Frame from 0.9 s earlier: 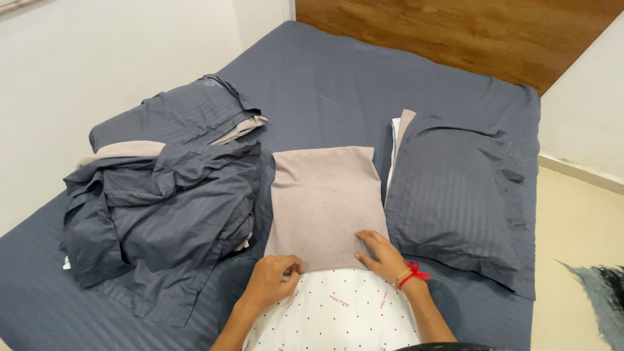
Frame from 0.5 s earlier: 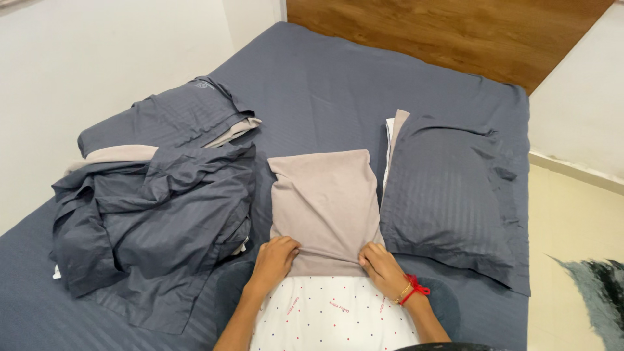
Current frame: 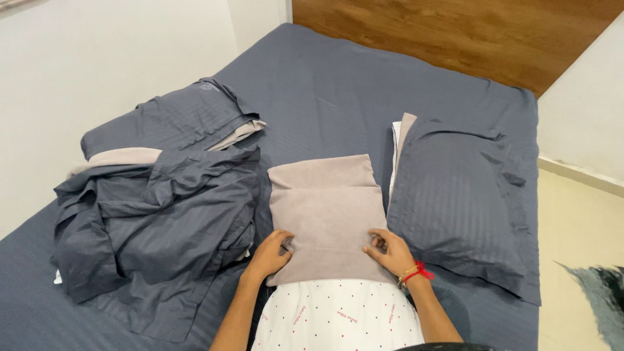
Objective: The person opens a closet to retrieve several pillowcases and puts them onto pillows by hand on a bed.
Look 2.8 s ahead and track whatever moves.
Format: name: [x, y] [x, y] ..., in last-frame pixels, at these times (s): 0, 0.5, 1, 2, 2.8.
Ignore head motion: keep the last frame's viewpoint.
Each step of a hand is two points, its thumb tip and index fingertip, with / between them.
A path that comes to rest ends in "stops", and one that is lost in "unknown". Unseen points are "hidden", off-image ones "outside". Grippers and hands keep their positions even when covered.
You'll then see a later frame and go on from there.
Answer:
beige pillowcase: [327, 220] [325, 227] [322, 225] [324, 229] [323, 233]
left hand: [290, 252]/[292, 237] [284, 254]/[283, 251] [272, 257]/[271, 241] [274, 251]/[273, 244] [277, 234]/[270, 239]
right hand: [363, 250]/[369, 237] [371, 246]/[372, 248] [380, 250]/[384, 242] [381, 249]/[385, 248] [372, 234]/[379, 238]

